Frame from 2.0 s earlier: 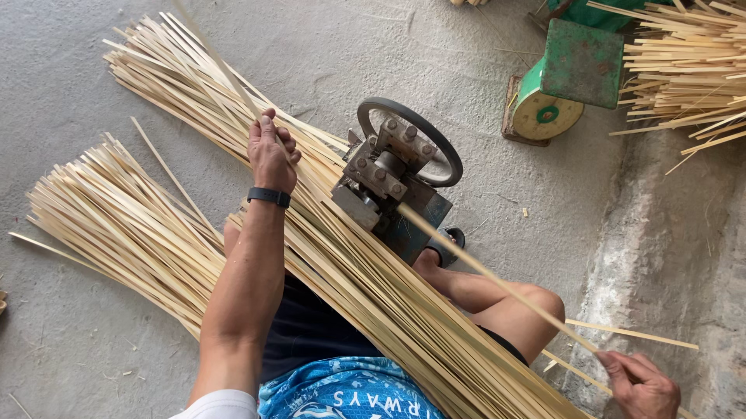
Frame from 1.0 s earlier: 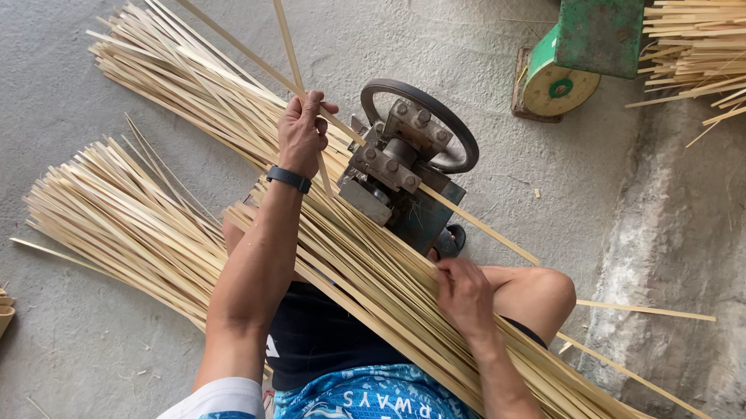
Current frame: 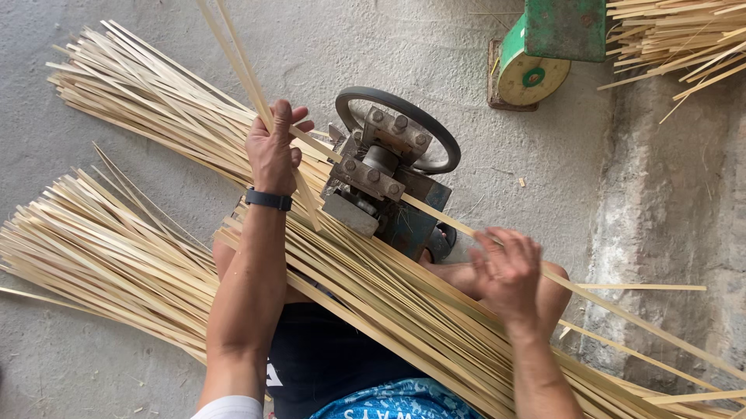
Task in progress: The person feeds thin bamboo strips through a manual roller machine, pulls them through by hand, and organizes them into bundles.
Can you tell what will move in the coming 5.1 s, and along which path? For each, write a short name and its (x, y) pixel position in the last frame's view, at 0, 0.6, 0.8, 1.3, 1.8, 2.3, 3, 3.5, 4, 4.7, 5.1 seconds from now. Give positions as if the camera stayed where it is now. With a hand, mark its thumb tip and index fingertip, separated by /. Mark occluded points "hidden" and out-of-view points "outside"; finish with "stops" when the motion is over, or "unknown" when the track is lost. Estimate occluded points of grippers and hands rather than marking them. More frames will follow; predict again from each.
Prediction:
bunch of thin bamboo strips: (259, 102) (268, 106) (261, 101) (198, 106) (252, 100) (248, 102) (205, 95) (245, 100) (225, 94) (216, 105) (250, 102)
thin bamboo strip: (525, 262) (306, 133) (238, 91) hidden hidden hidden hidden hidden hidden hidden hidden
thin bamboo strip: hidden hidden (557, 320) (579, 275) (443, 213) (271, 113) hidden hidden hidden hidden hidden
thin bamboo strip: hidden hidden hidden hidden hidden (548, 309) (559, 277) (332, 153) (171, 71) hidden hidden
thin bamboo strip: hidden hidden hidden hidden hidden hidden hidden hidden (560, 310) (556, 277) (327, 157)
left hand: (280, 106)/(286, 110) (283, 103)/(294, 110) (272, 99)/(284, 104) (198, 113)/(225, 110) (271, 111)/(284, 120) (263, 106)/(277, 112) (221, 101)/(239, 114) (265, 101)/(269, 111) (239, 95)/(253, 106) (251, 106)/(256, 112) (279, 109)/(282, 113)
right hand: (468, 250)/(476, 238) (429, 281)/(430, 276) (497, 299)/(493, 289) (563, 275)/(572, 271) (445, 269)/(449, 260) (515, 302)/(517, 297) (521, 275)/(530, 261) (443, 291)/(446, 286) (552, 309)/(553, 307) (531, 272)/(535, 264) (444, 291)/(448, 285)

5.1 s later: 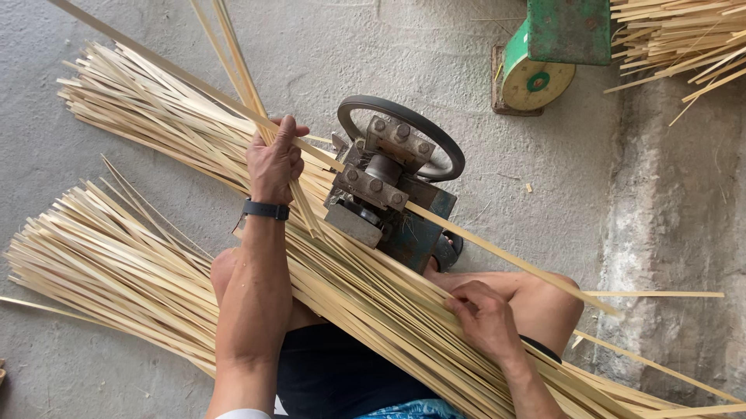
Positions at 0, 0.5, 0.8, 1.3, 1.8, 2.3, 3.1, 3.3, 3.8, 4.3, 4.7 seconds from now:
bunch of thin bamboo strips: (256, 111) (246, 107) (217, 105) (237, 110) (247, 109) (222, 103) (248, 109) (236, 109) (172, 112) (227, 111) (244, 112)
thin bamboo strip: (332, 164) (196, 80) (118, 51) hidden hidden hidden hidden hidden hidden hidden hidden
thin bamboo strip: hidden (585, 305) (578, 290) (404, 204) (223, 89) hidden hidden hidden hidden hidden hidden
thin bamboo strip: hidden hidden hidden hidden (554, 316) (584, 299) (311, 149) (249, 114) hidden hidden hidden
thin bamboo strip: hidden hidden hidden hidden hidden hidden hidden (528, 315) (575, 295) (359, 179) (269, 119)
left hand: (286, 117)/(288, 121) (271, 112)/(280, 124) (233, 111)/(252, 116) (265, 112)/(265, 116) (275, 112)/(278, 116) (241, 108)/(255, 116) (276, 110)/(278, 111) (257, 109)/(265, 116) (189, 106)/(208, 116) (258, 108)/(251, 108) (270, 108)/(267, 107)
right hand: (450, 300)/(453, 293) (594, 306)/(597, 305) (570, 290)/(574, 289) (446, 309)/(450, 299) (542, 317)/(542, 312) (587, 303)/(594, 300) (449, 310)/(450, 309) (520, 315)/(514, 305) (556, 288)/(557, 282) (442, 303)/(439, 295) (440, 336)/(449, 326)

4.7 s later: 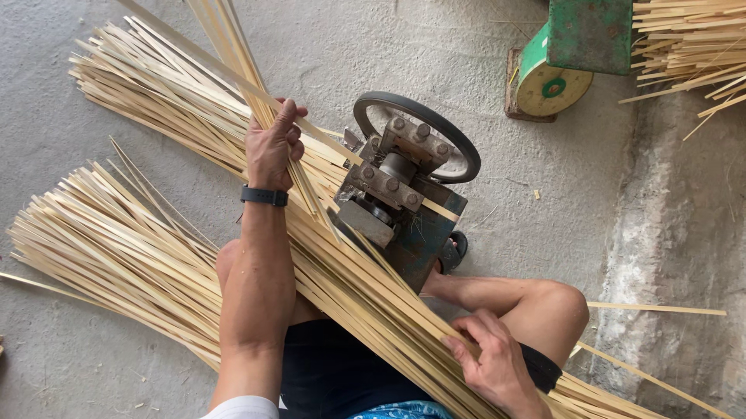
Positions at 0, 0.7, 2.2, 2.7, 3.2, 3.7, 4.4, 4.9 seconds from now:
bunch of thin bamboo strips: (261, 105) (220, 103) (260, 107) (240, 106) (244, 111) (268, 113) (278, 108) (249, 106)
thin bamboo strip: (478, 347) (592, 329) (233, 86) hidden hidden hidden hidden hidden
thin bamboo strip: hidden hidden hidden (557, 341) (602, 340) (558, 284) (306, 124) hidden
thin bamboo strip: hidden hidden hidden hidden hidden hidden (549, 324) (608, 307)
left hand: (287, 102)/(284, 101) (235, 97)/(246, 109) (285, 106)/(284, 107) (262, 96)/(268, 107) (269, 100)/(270, 109) (306, 117)/(290, 109) (306, 106)/(306, 107) (265, 99)/(273, 107)
right hand: (448, 339)/(458, 329) (614, 332)/(625, 344) (502, 313)/(505, 305) (543, 339)/(548, 331) (640, 355)/(648, 364) (572, 308)/(582, 292) (507, 302)/(507, 299) (621, 314)/(630, 321)

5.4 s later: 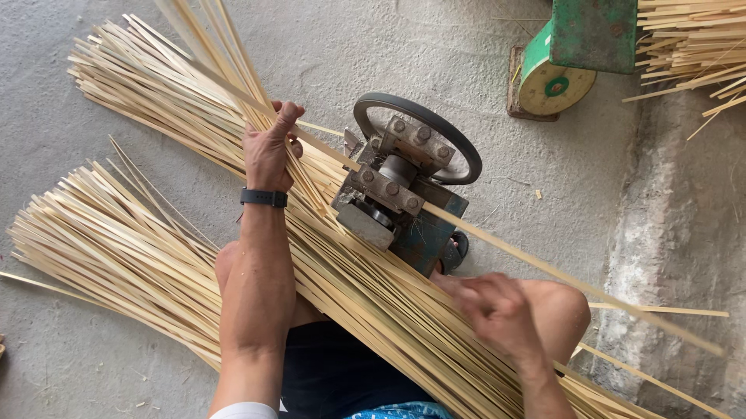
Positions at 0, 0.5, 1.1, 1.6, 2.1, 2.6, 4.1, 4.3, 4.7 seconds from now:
bunch of thin bamboo strips: (256, 107) (273, 106) (233, 101) (261, 104) (265, 104) (244, 104) (255, 103) (242, 101) (241, 105)
thin bamboo strip: (449, 218) (301, 120) hidden hidden hidden hidden hidden hidden hidden
thin bamboo strip: hidden (556, 318) (540, 276) (346, 160) (225, 81) hidden hidden hidden hidden
thin bamboo strip: hidden hidden hidden hidden (522, 330) (601, 322) (197, 67) (173, 58) hidden
thin bamboo strip: hidden hidden hidden hidden hidden hidden (526, 332) (564, 335) (593, 305)
left hand: (289, 106)/(278, 103) (300, 105)/(297, 104) (250, 92)/(258, 105) (289, 103)/(283, 101) (290, 100)/(290, 102) (260, 96)/(268, 111) (277, 100)/(279, 107) (259, 99)/(265, 110) (265, 101)/(263, 105)
right hand: (457, 296)/(462, 289) (548, 311)/(548, 312) (500, 281)/(512, 258) (453, 302)/(457, 296) (490, 324)/(493, 322) (639, 333)/(649, 350) (507, 331)/(508, 317) (545, 334)/(545, 318) (585, 301)/(586, 303)

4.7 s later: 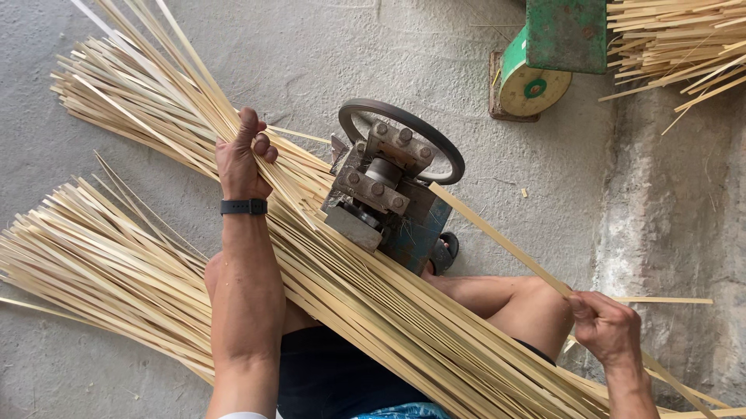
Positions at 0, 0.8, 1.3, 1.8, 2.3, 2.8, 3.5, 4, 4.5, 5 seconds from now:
bunch of thin bamboo strips: (221, 116) (240, 118) (254, 117) (253, 116) (226, 111) (237, 118) (221, 123) (68, 279) hidden hidden
thin bamboo strip: (577, 299) (569, 298) (350, 179) (219, 96) hidden hidden hidden hidden hidden hidden
thin bamboo strip: hidden hidden hidden (561, 317) (579, 304) (367, 192) (222, 138) hidden hidden hidden
left hand: (245, 112)/(244, 115) (277, 123)/(261, 115) (285, 120)/(276, 114) (280, 119)/(276, 115) (245, 111)/(249, 121) (276, 122)/(262, 118) (242, 114)/(243, 119) (138, 276)/(136, 285) (246, 335)/(197, 371) (178, 179)/(149, 169)
right hand: (569, 295)/(571, 297) (537, 290)/(548, 295) (458, 309)/(460, 297) (543, 315)/(550, 313) (578, 303)/(586, 311) (457, 312)/(459, 299) (458, 323)/(462, 308) (463, 307)/(462, 296) (484, 302)/(484, 295) (549, 337)/(554, 327)

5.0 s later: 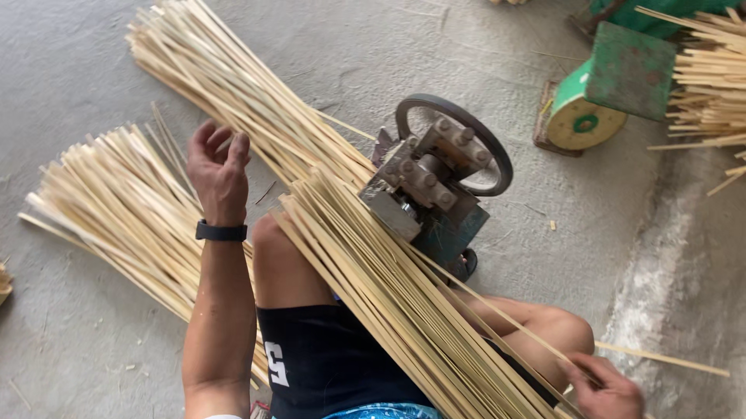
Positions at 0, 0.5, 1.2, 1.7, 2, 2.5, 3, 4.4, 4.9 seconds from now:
thin bamboo strip: (565, 358) (624, 364) (559, 298) (381, 151) (326, 94) (283, 82) (331, 93) (319, 81) (302, 74)
thin bamboo strip: hidden hidden hidden hidden (576, 351) (587, 324) (418, 185) hidden hidden
thin bamboo strip: hidden hidden hidden hidden hidden hidden hidden (394, 163) (290, 65)
left hand: (240, 137)/(214, 122) (327, 137)/(319, 128) (346, 122)/(353, 117) (330, 101)/(340, 98) (339, 100)/(349, 95) (301, 89)/(308, 93) (340, 95)/(352, 100) (325, 87)/(340, 98) (311, 81)/(325, 86)
right hand: (563, 361)/(569, 353) (642, 377)/(648, 383) (560, 328)/(574, 310) (471, 314)/(472, 303) (544, 338)/(546, 330) (550, 309)/(563, 297) (458, 307)/(462, 302) (467, 311)/(472, 307) (628, 377)/(635, 382)

